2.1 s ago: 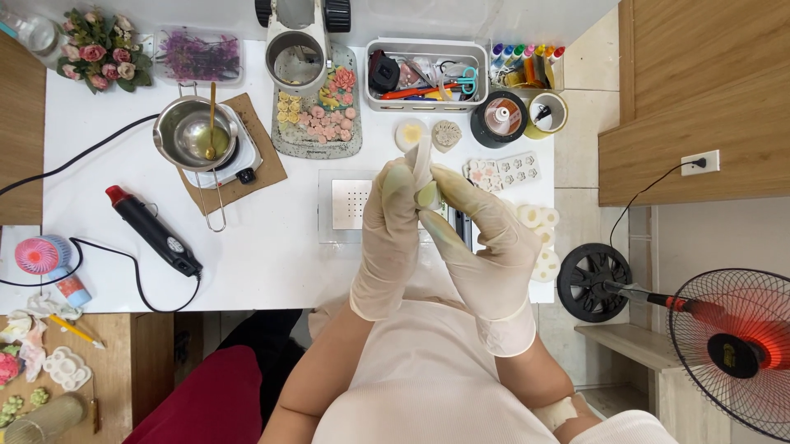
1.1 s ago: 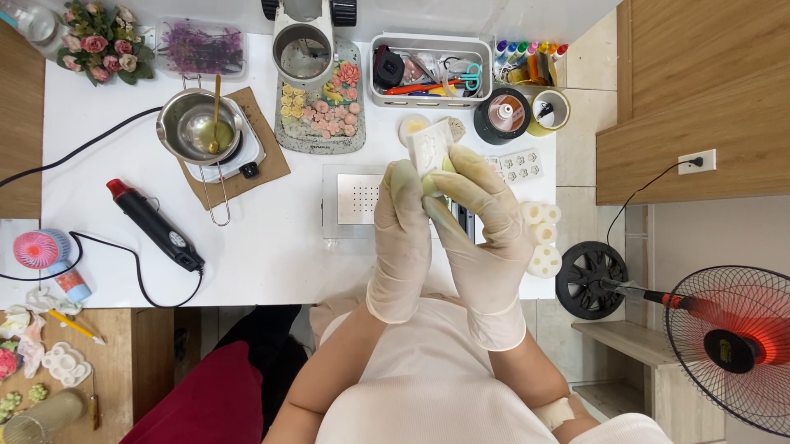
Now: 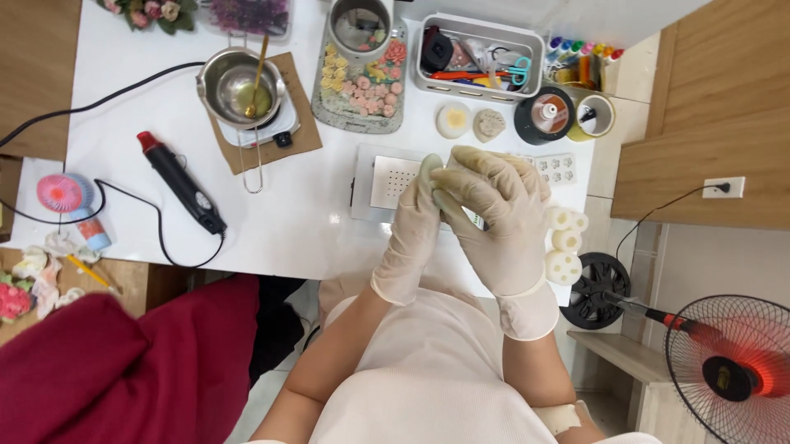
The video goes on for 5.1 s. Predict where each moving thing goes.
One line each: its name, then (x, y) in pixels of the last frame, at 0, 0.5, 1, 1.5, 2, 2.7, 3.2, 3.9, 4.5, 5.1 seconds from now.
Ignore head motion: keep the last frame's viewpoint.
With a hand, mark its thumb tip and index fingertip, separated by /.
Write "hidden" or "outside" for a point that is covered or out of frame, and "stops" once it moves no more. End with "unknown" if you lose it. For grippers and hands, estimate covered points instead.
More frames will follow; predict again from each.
white silicone leaf mold: hidden (397, 166) (380, 156) (403, 170) (399, 172) (402, 173) (402, 172) (399, 171) (399, 169) (390, 156)
left hand: (426, 174)/(437, 160) (386, 162)/(399, 163) (367, 157)/(378, 163) (368, 166)/(370, 151) (366, 153)/(368, 165) (370, 158)/(371, 163) (371, 157)/(369, 167) (368, 154)/(368, 163) (368, 151)/(366, 163) (374, 149)/(366, 152)
right hand: (440, 197)/(441, 174) (381, 166)/(379, 141) (354, 142)/(348, 128) (334, 77)/(332, 69) (330, 86)/(328, 67) (334, 85)/(331, 71) (327, 81)/(315, 58) (331, 88)/(325, 55) (327, 81)/(327, 49) (418, 121)/(422, 105)

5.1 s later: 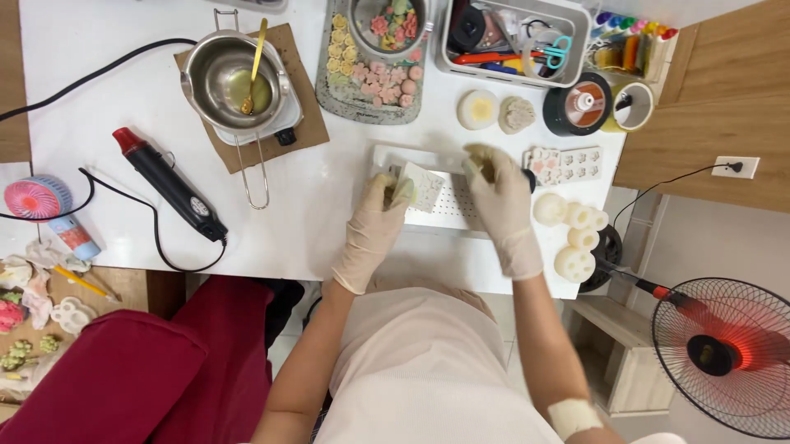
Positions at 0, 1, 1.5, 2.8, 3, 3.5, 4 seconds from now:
white silicone leaf mold: (420, 187) (465, 208) (449, 201) (471, 207) stops
pale green wax leaf: hidden (489, 226) (517, 225) hidden hidden hidden hidden
left hand: (408, 189)/(398, 189) (461, 230)/(459, 216) (437, 213)/(435, 207) (358, 169)/(359, 168) (356, 164)/(356, 164) stops
right hand: (462, 166)/(467, 149) (498, 251)/(507, 229) (532, 233)/(514, 221) (354, 94)/(358, 87) (350, 94)/(351, 87) (351, 94)/(368, 88) (352, 96)/(362, 85)

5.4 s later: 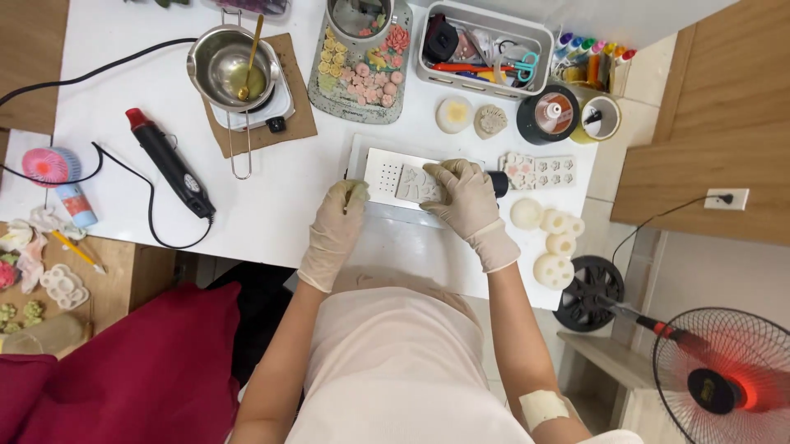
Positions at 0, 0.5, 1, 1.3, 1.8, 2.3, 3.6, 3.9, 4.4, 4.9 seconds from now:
white silicone leaf mold: (420, 185) (435, 182) hidden hidden hidden (407, 165) stops
steel melting pot with wire handle: (233, 68) (233, 68) (233, 62) (224, 63) (215, 62) (218, 64) (217, 65) (218, 64) (224, 72) (236, 74)
small gold spoon: (252, 57) (252, 57) (252, 57) (252, 57) (211, 45) (243, 75) (236, 79) (235, 80) (231, 62) (241, 72)
left hand: (359, 192)/(362, 188) (219, 158)/(210, 163) (232, 126)/(270, 132) (231, 120)/(272, 123) (231, 115)/(267, 129) (238, 117)/(271, 129) (239, 119)/(269, 127) (240, 119)/(263, 126) (243, 125)/(275, 136) (256, 130)/(281, 143)
right hand: (425, 208)/(428, 167) (444, 201)/(448, 164) (303, 112)/(305, 84) (242, 25)/(257, 12) (216, 28)/(226, 42) (258, 79)/(261, 85) (263, 116)/(249, 91) (260, 112)/(248, 93) (244, 70)/(244, 61) (251, 71)/(256, 70)

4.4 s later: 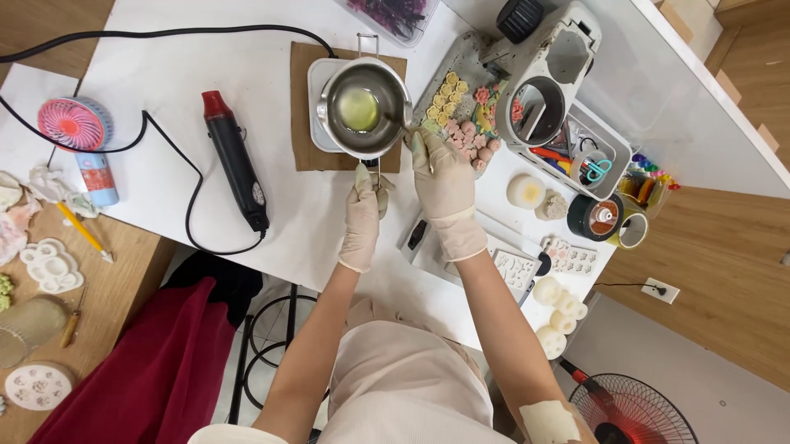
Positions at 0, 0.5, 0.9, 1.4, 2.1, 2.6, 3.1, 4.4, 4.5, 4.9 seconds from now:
steel melting pot with wire handle: (365, 107) (368, 106) (364, 101) (369, 107) (515, 271) (596, 308) (595, 309) (580, 281) (583, 275) (583, 287)
small gold spoon: (402, 126) (402, 133) (389, 132) (394, 132) (523, 237) (570, 278) (542, 258) (530, 238) stops
left hand: (363, 170)/(390, 190) (366, 170)/(386, 191) (362, 167)/(387, 189) (354, 174)/(375, 205) (449, 302)/(439, 324) (529, 335)/(502, 335) (530, 336)/(508, 344) (506, 304)/(483, 324) (507, 302)/(483, 321) (507, 316)/(485, 332)
right hand: (415, 142)/(418, 131) (417, 140)/(417, 135) (409, 130)/(409, 128) (424, 145)/(419, 134) (600, 295)/(575, 281) (653, 334)/(627, 322) (606, 310)/(587, 299) unknown

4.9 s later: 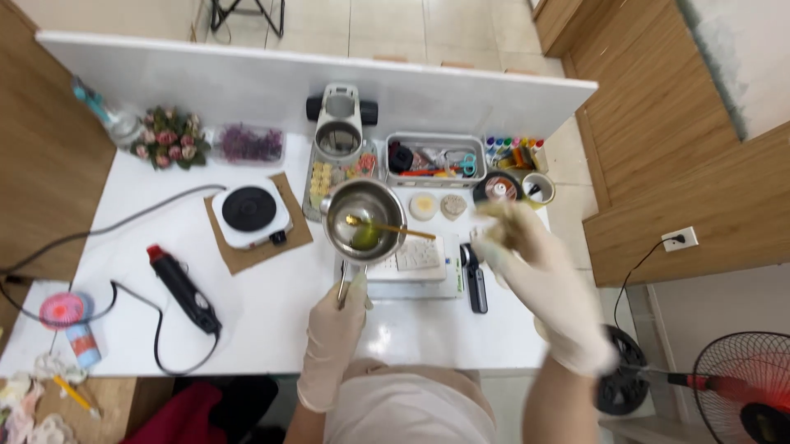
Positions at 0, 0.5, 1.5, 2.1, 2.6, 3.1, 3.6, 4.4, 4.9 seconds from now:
steel melting pot with wire handle: (365, 221) (361, 216) (384, 217) (384, 218) (387, 219) (382, 226) (360, 225) (346, 230) (347, 232)
small gold spoon: (390, 228) (376, 222) (409, 219) (412, 234) (416, 237) (427, 239) (436, 241) stops
left hand: (361, 283)/(366, 310) (359, 275)/(362, 303) (379, 278)/(376, 296) (379, 282)/(374, 294) (382, 283)/(375, 291) (377, 282)/(373, 297) (361, 285)/(359, 292) (349, 285)/(348, 303) (351, 287)/(348, 303)
right hand: (476, 247)/(476, 217) (411, 228)/(410, 217) (464, 214)/(443, 222) (462, 221)/(443, 235) (467, 220)/(448, 234) (475, 225)/(458, 235) (485, 229)/(467, 239) stops

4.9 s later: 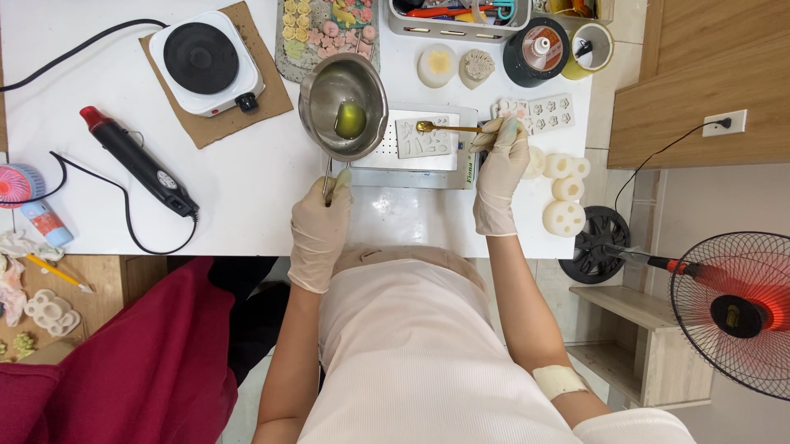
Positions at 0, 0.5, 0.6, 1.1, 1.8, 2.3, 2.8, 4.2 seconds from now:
steel melting pot with wire handle: (343, 107) (346, 108) (349, 108) (369, 110) (389, 113) (393, 113) (372, 111) (358, 114)
small gold spoon: (453, 128) (451, 130) (451, 131) (442, 125) (426, 133) (424, 135) (441, 133) (450, 144)
left hand: (347, 180)/(343, 198) (349, 180)/(346, 197) (352, 180)/(347, 198) (364, 184)/(355, 206) (376, 194)/(365, 203) (379, 193)/(368, 203) (365, 186)/(356, 198) (353, 187)/(345, 204)
right hand: (513, 120)/(492, 128) (490, 127)/(479, 136) (483, 129)/(475, 139) (509, 117)/(485, 127) (482, 121)/(459, 134) (481, 117)/(458, 131) (504, 119)/(481, 131) (487, 139)/(479, 149)

